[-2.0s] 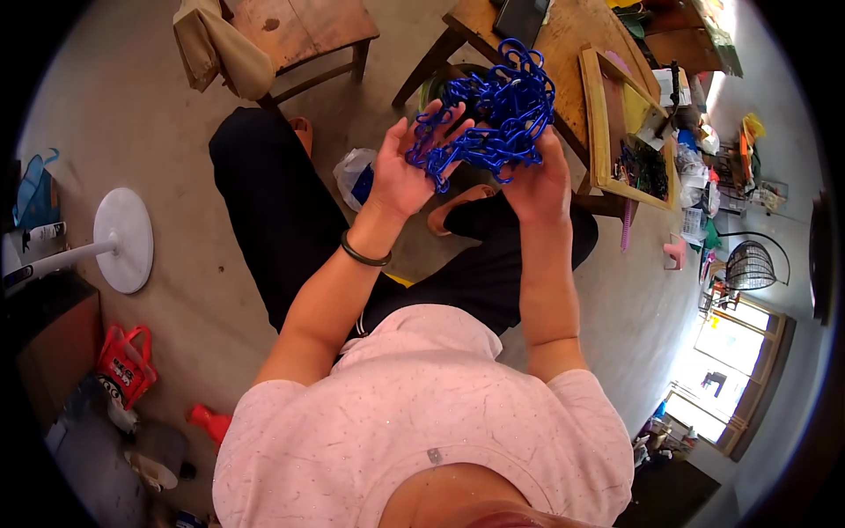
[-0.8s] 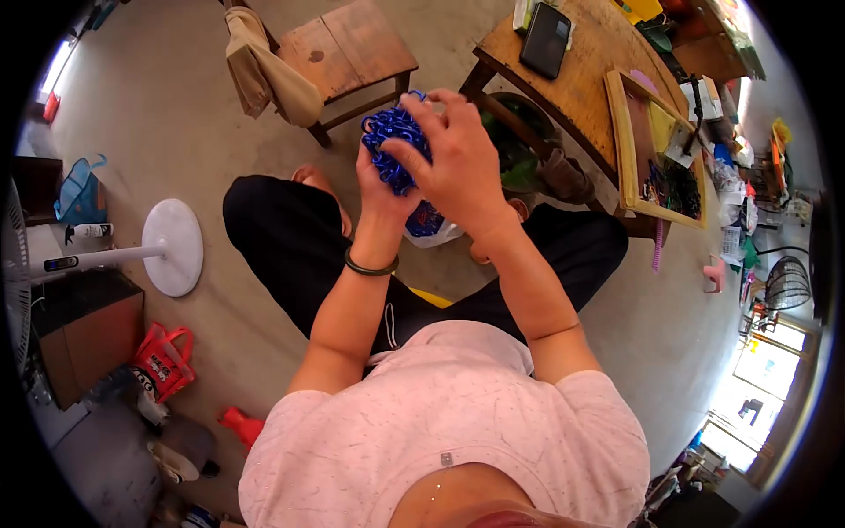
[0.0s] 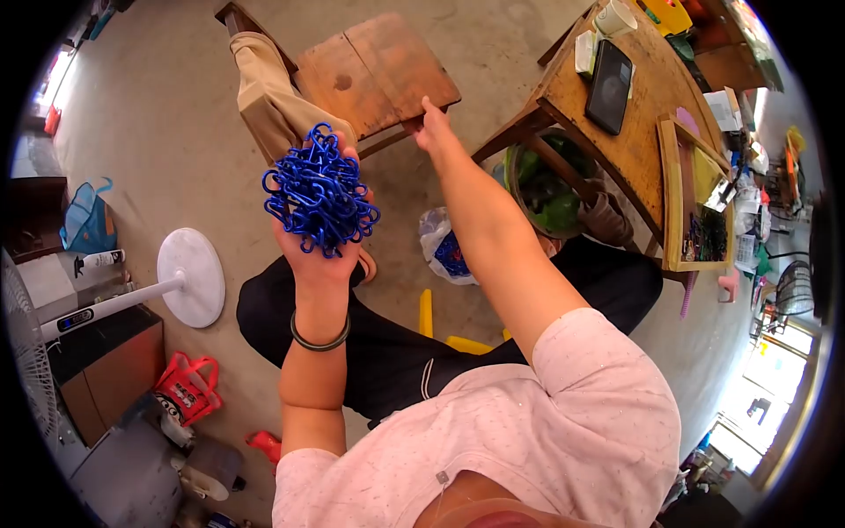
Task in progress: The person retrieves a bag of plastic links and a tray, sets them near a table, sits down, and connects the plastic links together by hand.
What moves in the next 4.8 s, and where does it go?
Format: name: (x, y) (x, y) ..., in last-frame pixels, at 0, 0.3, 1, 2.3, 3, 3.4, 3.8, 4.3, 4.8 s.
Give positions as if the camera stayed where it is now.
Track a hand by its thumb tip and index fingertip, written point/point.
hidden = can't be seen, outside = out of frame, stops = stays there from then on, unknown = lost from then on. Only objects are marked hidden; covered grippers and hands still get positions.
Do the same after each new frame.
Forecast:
bunch of blue plastic links: (319, 191) (308, 188) (373, 158) (382, 160) stops
small wooden chair: (374, 79) (377, 122) (385, 158) stops
blue plastic link: hidden hidden hidden hidden (439, 197) (444, 200) (463, 204) (473, 213) (542, 217)
left hand: (278, 182)/(315, 136) (269, 183)/(309, 141) (335, 153)/(371, 134) (296, 142)/(321, 140) (417, 209)/(421, 201) (433, 221)/(434, 216) (423, 204)/(427, 199) (423, 200)/(426, 195) (417, 191)/(421, 192)
right hand: (424, 94)/(415, 98) (404, 168)/(397, 165) (446, 213)/(435, 201) (368, 213)/(367, 209) (447, 195)/(446, 198) (456, 199)/(451, 202) (469, 200)/(461, 200) (476, 210)/(470, 206) (546, 227)/(543, 211)

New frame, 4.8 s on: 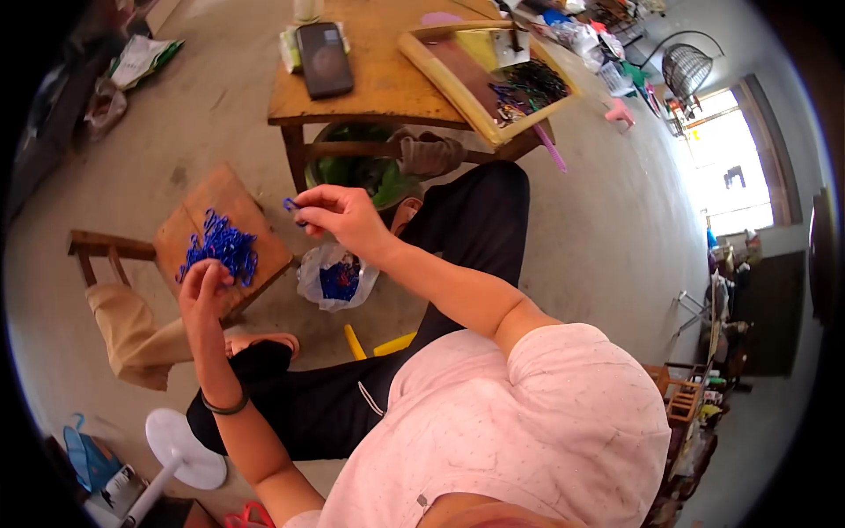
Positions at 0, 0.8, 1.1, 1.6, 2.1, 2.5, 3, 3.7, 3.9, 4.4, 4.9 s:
blue plastic link: (294, 211) (308, 251) (287, 257) (299, 266) (227, 202) stops
left hand: (210, 266)/(216, 265) (186, 276)/(201, 272) (157, 292)/(171, 284) (146, 305)/(157, 295) (140, 303)/(149, 293) (135, 309)/(143, 302) stops
right hand: (304, 214)/(296, 204) (313, 253)/(308, 251) (293, 259)/(288, 256) (302, 268)/(300, 268) (227, 205)/(228, 200) (205, 253)/(200, 244) (206, 258)/(200, 252) (204, 249)/(206, 241) (208, 252)/(206, 247) (189, 244)/(187, 245) (194, 247)/(192, 242)

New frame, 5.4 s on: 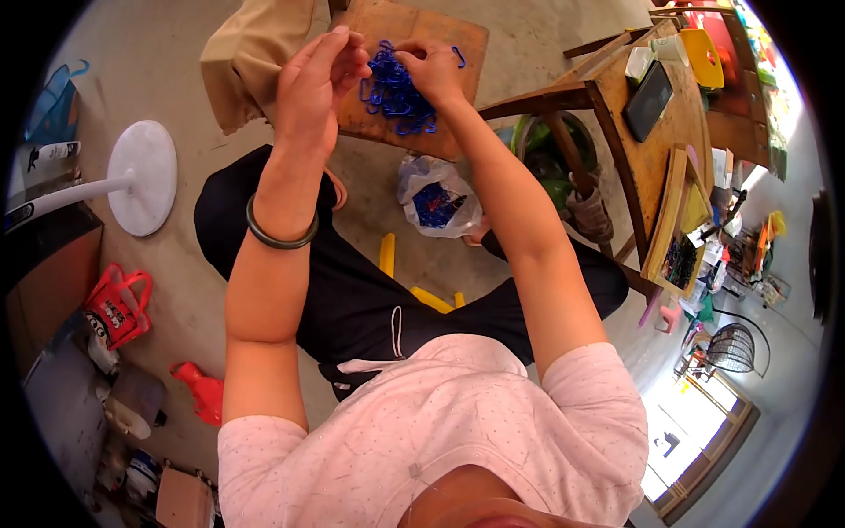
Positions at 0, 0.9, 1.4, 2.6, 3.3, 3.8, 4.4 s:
blue plastic link: hidden (426, 75) (461, 59) (452, 47) (447, 81) (448, 97) (455, 105)
left hand: (340, 32)/(357, 40) (405, 67)/(414, 76) (377, 50)/(392, 55) (404, 49)/(411, 53) (430, 82)/(434, 85) (441, 80)/(441, 79) (430, 82)/(429, 94)
right hand: (397, 53)/(400, 51) (447, 73)/(438, 71) (469, 58)/(468, 60) (464, 57)/(449, 55) (465, 89)/(451, 81) (462, 105)/(467, 99) (461, 122)/(472, 95)

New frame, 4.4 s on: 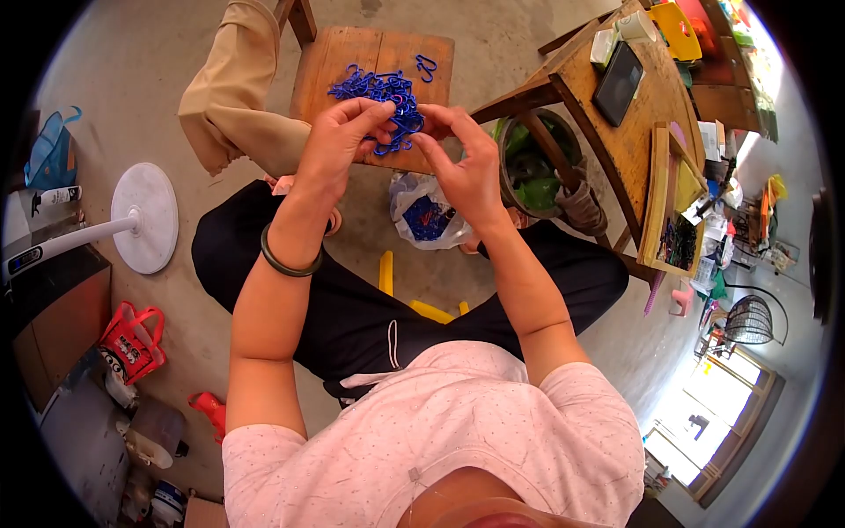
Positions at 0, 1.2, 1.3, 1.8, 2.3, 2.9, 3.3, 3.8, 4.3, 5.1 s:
blue plastic link: (409, 123) (420, 75) stops
blue plastic link: hidden hidden (421, 122) (428, 124) (427, 94) (420, 134) (407, 137) (403, 134) (401, 141) hidden
left hand: (386, 105)/(387, 115) (337, 78)/(346, 80) (340, 80)/(348, 82) (345, 83)/(356, 86) (349, 83)/(361, 83) (392, 105)/(399, 107) (400, 118)/(400, 124) (388, 109)/(392, 116) (376, 99)/(394, 122) (353, 86)/(363, 104)
right hand: (419, 138)/(424, 110) (435, 91)/(439, 85) (428, 111)/(433, 108) (431, 131)/(433, 131) (427, 108)/(427, 108) (426, 144)/(411, 152) (416, 145)/(398, 152) (418, 145)/(410, 139) (419, 135)/(419, 124) (430, 91)/(430, 93)

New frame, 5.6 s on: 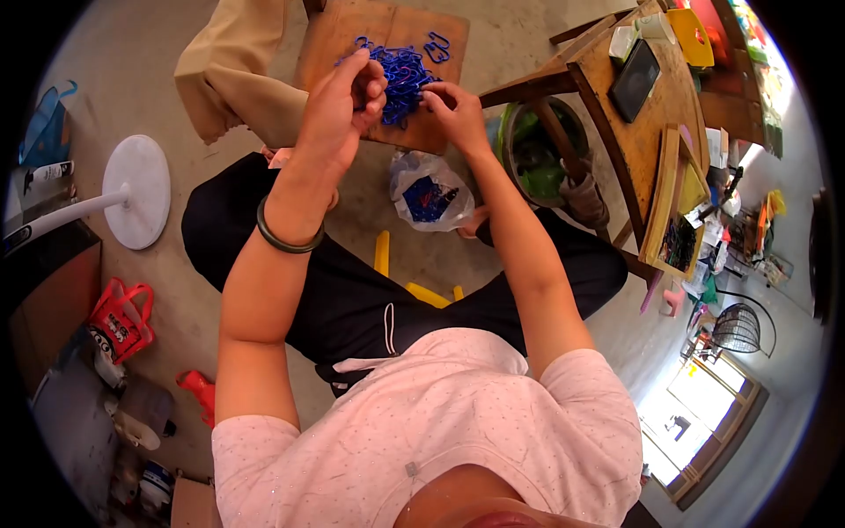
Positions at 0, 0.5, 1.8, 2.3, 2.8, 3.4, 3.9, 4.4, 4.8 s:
blue plastic link: hidden hidden (429, 100) (431, 77) (441, 92) (441, 94) (445, 93) (442, 89) (406, 107)
right hand: (429, 96)/(426, 90) (428, 91)/(428, 79) (423, 86)/(427, 82) (436, 85)/(428, 82) (445, 98)/(436, 103) (444, 102)/(437, 105) (450, 99)/(437, 102) (457, 98)/(443, 101) (434, 101)/(424, 103)

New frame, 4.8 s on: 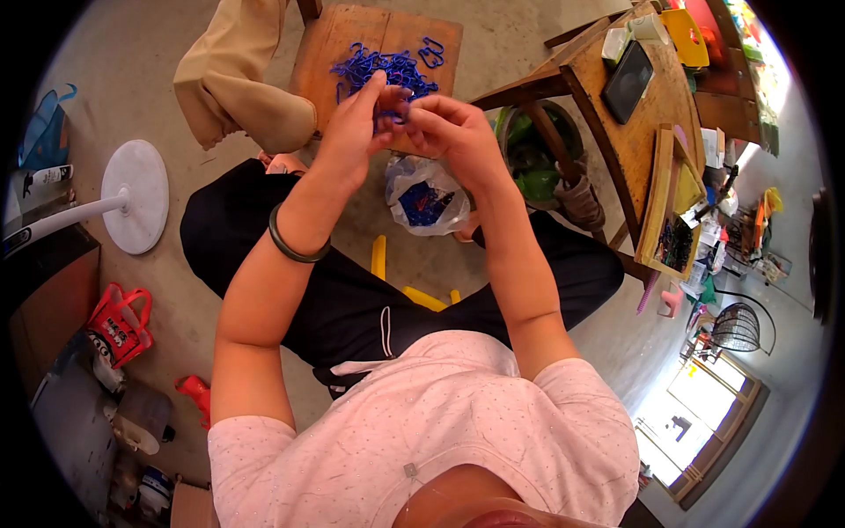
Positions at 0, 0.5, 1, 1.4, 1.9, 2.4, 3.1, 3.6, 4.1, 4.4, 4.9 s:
blue plastic link: hidden (429, 104) (429, 104) (428, 105) (422, 110) (432, 100) (447, 95) (430, 88) (429, 65) stops
left hand: (380, 76)/(402, 92) (340, 61)/(363, 73) (357, 63)/(377, 78) (362, 65)/(379, 82) stops
right hand: (426, 106)/(417, 108) (450, 105)/(454, 102) (439, 109)/(444, 105) (437, 107)/(442, 104) (436, 102)/(439, 100) (440, 107)/(437, 105) (445, 101)/(445, 103) (432, 94)/(431, 87) (427, 109)/(427, 100) (422, 100)/(420, 89) (429, 96)/(429, 92)

